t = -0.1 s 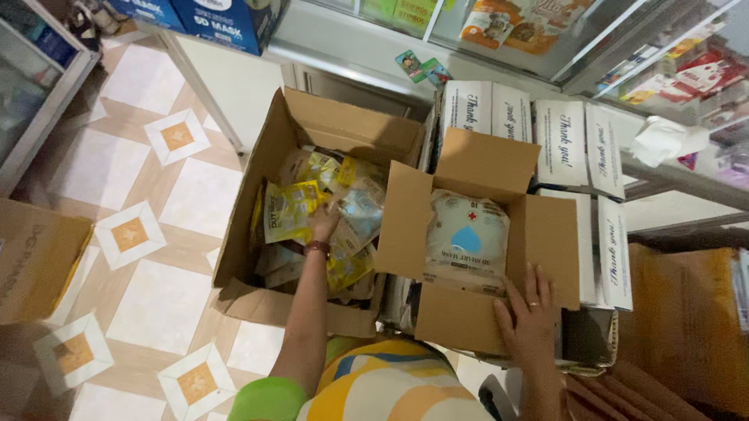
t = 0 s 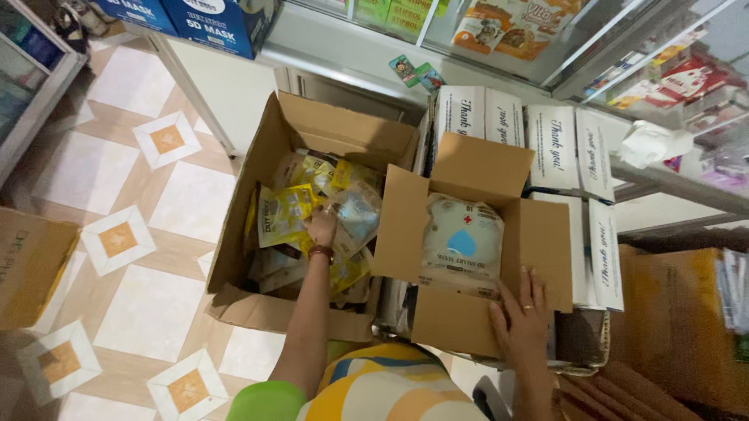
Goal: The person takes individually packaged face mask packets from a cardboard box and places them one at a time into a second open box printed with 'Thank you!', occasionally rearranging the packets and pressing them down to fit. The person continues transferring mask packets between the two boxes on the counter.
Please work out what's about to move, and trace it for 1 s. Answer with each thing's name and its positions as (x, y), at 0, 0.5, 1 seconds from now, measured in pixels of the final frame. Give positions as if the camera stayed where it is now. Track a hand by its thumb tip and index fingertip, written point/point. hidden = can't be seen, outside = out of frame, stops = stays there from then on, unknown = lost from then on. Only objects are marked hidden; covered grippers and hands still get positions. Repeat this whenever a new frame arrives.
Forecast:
clear mask packet with blue drop logo: (356, 215) (356, 210) (311, 173)
left hand: (338, 197)/(321, 198) (337, 205)/(326, 196) (312, 184)/(288, 162)
right hand: (494, 303)/(500, 281) (503, 303)/(508, 283) (496, 299)/(498, 261)

